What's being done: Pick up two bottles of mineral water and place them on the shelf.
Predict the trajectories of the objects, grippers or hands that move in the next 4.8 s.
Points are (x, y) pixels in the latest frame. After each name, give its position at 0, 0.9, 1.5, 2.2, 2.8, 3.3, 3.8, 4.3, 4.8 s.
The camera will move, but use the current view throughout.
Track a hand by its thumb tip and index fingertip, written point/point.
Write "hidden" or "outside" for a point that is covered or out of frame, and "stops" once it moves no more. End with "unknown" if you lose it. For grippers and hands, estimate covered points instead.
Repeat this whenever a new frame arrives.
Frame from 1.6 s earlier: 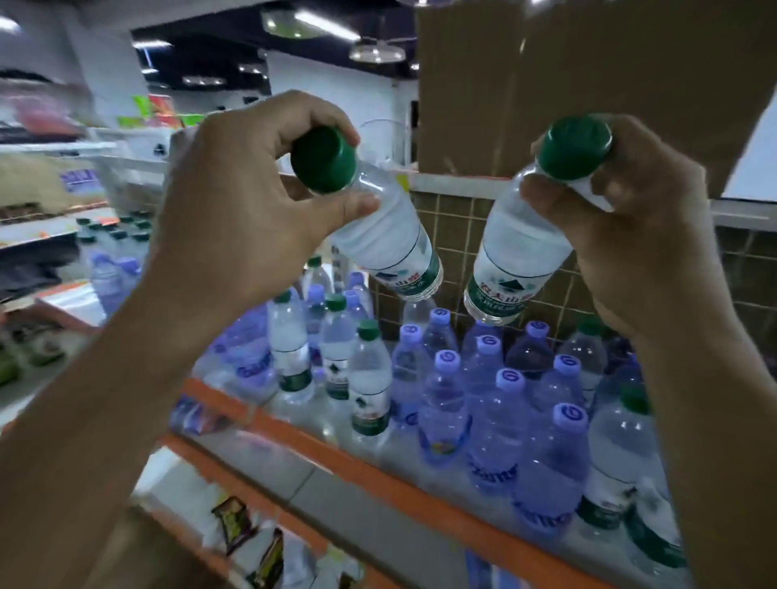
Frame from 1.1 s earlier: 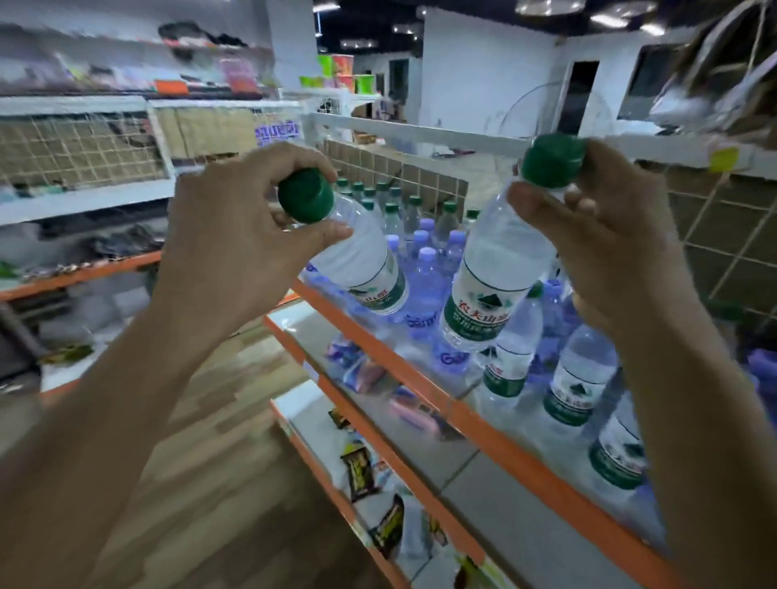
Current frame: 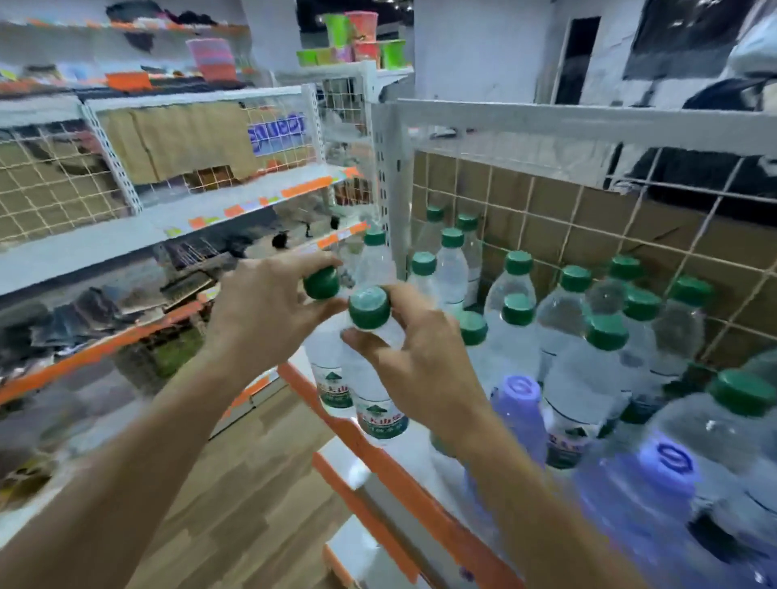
green-capped clear water bottle: (329, 352) (353, 326) stops
green-capped clear water bottle: (376, 370) (386, 341) stops
blue Ganten water bottle: (516, 437) (516, 437) (542, 472) (590, 537) hidden hidden hidden hidden hidden
blue Ganten water bottle: (631, 510) (631, 510) (650, 556) outside hidden hidden hidden hidden hidden
left hand: (355, 305)/(344, 260) (371, 256)/(386, 242) (568, 424)/(581, 382) (663, 523)/(647, 462) unknown
right hand: (340, 329)/(351, 304) (378, 292)/(382, 249) (603, 466)/(627, 413) (695, 575)/(729, 559) unknown

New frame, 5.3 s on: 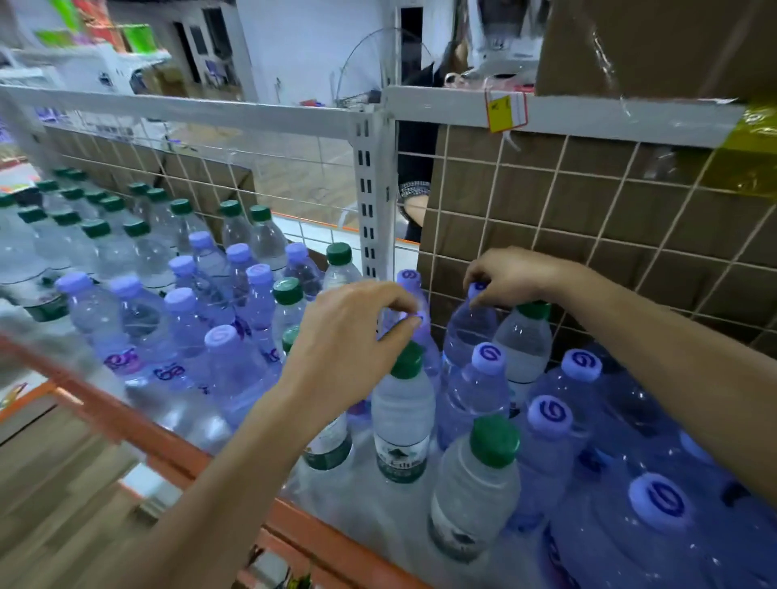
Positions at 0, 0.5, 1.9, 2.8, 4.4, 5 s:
green-capped clear water bottle: (324, 431) (322, 407) outside (89, 308) hidden hidden
green-capped clear water bottle: (522, 349) (521, 354) outside (57, 287) hidden hidden
green-capped clear water bottle: (289, 313) (289, 313) hidden hidden (260, 297) (83, 286)
green-capped clear water bottle: (341, 272) (341, 272) hidden hidden (347, 272) (157, 206)
left hand: (419, 312)/(416, 308) (344, 334)/(300, 297) outside (36, 236)/(16, 221) (269, 259)/(245, 248) unknown
right hand: (467, 306)/(468, 293) (492, 332)/(507, 310) outside (18, 258)/(23, 239) (318, 231)/(334, 213) unknown

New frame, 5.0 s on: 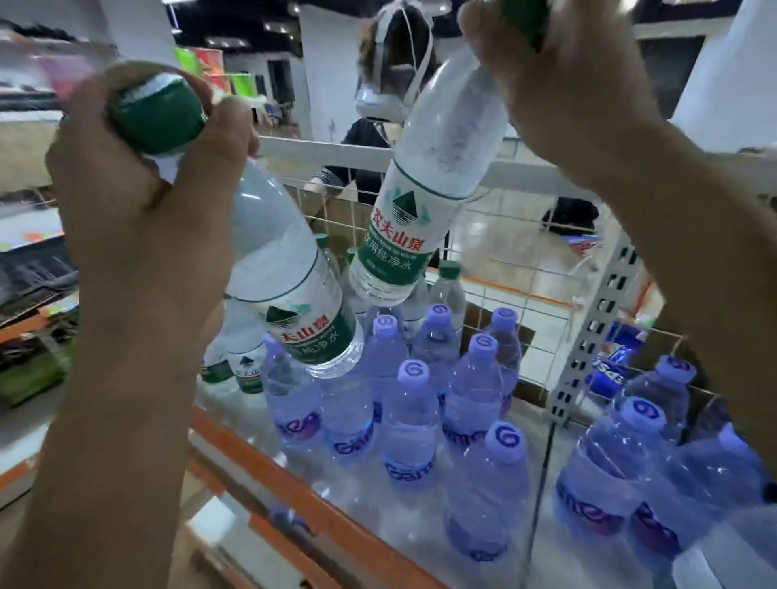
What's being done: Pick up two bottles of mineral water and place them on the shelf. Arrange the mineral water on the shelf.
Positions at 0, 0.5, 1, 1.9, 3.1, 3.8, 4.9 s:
green-capped clear water bottle: (318, 353) (153, 327) (54, 301) (81, 261) hidden hidden hidden
green-capped clear water bottle: (393, 266) (212, 188) (132, 163) (164, 215) hidden hidden hidden

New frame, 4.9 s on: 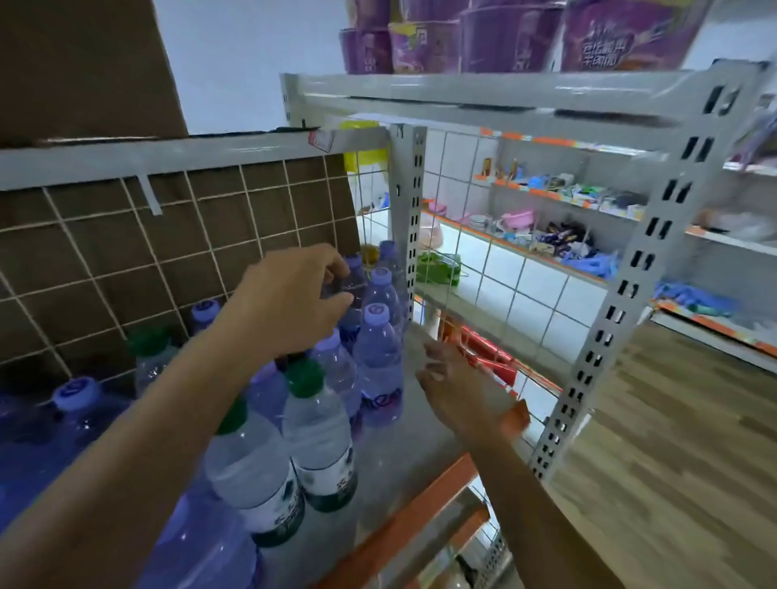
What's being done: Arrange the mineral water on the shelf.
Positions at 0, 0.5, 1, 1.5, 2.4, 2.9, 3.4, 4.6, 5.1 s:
blue Ganten water bottle: (378, 364) (390, 309) (388, 319) (413, 304) stops
blue Ganten water bottle: (338, 376) (338, 376) (338, 376) (367, 383) (379, 337) (378, 328) (383, 319) stops
blue Ganten water bottle: (270, 391) (270, 391) (270, 391) (270, 391) (270, 391) (270, 391) (323, 406) (341, 334) (341, 334)
blue Ganten water bottle: hidden (341, 317) (340, 323) (312, 296) stops
left hand: (352, 292)/(348, 267) (399, 280)/(384, 268) (398, 285)/(379, 278) (399, 311)/(381, 292) (398, 280)/(386, 282) (392, 274)/(365, 270) (368, 343)/(321, 325) (338, 282)/(305, 247) (263, 355)/(228, 338)
right hand: (418, 368)/(423, 344) (416, 342)/(411, 326) (389, 356)/(394, 333) (416, 337)/(417, 309) (393, 373)/(398, 341) (394, 365)/(402, 345) (343, 438)/(335, 399) (347, 388)/(335, 370) (336, 486)/(304, 422)

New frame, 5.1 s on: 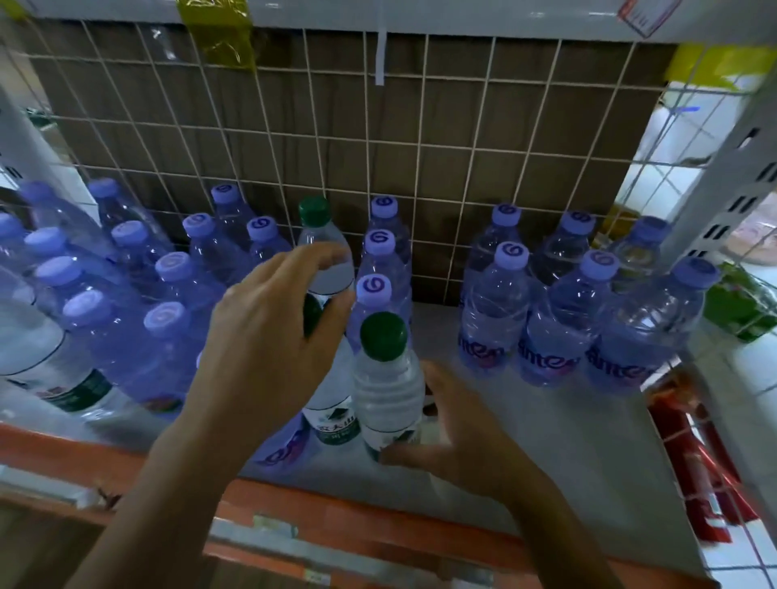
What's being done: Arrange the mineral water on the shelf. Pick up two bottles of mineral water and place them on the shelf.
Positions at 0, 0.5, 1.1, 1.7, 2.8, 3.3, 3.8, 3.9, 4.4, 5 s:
green-capped clear water bottle: (328, 383) (333, 368) outside outside outside outside outside stops
green-capped clear water bottle: (387, 389) (404, 401) outside outside outside outside outside outside outside outside
left hand: (357, 286)/(345, 247) (375, 351)/(328, 302) outside outside outside unknown
right hand: (373, 451)/(388, 370) (377, 463)/(396, 400) outside outside outside unknown

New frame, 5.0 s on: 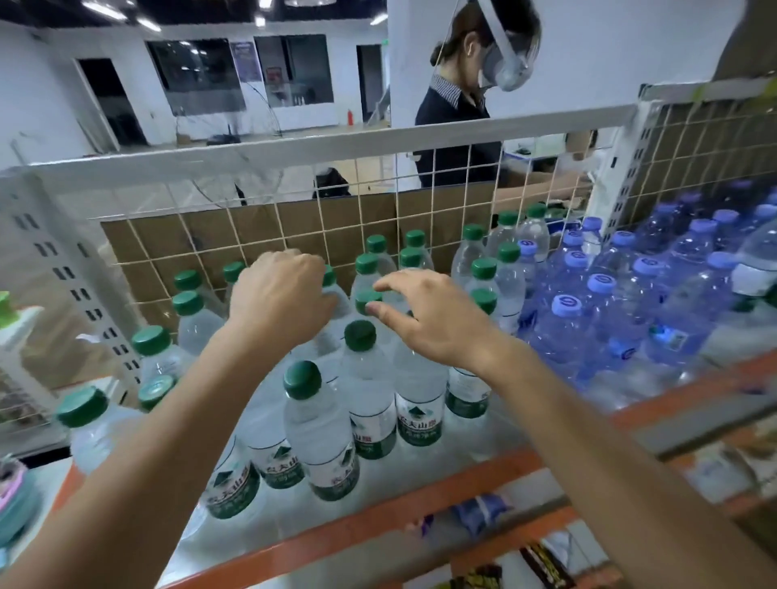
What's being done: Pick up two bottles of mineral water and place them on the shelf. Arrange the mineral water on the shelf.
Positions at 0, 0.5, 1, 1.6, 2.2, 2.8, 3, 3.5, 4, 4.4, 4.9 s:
left hand: (338, 292)/(316, 282) (696, 311)/(671, 295) outside outside outside outside outside outside outside outside outside
right hand: (365, 297)/(373, 278) (684, 341)/(679, 310) outside outside outside outside outside outside outside outside outside

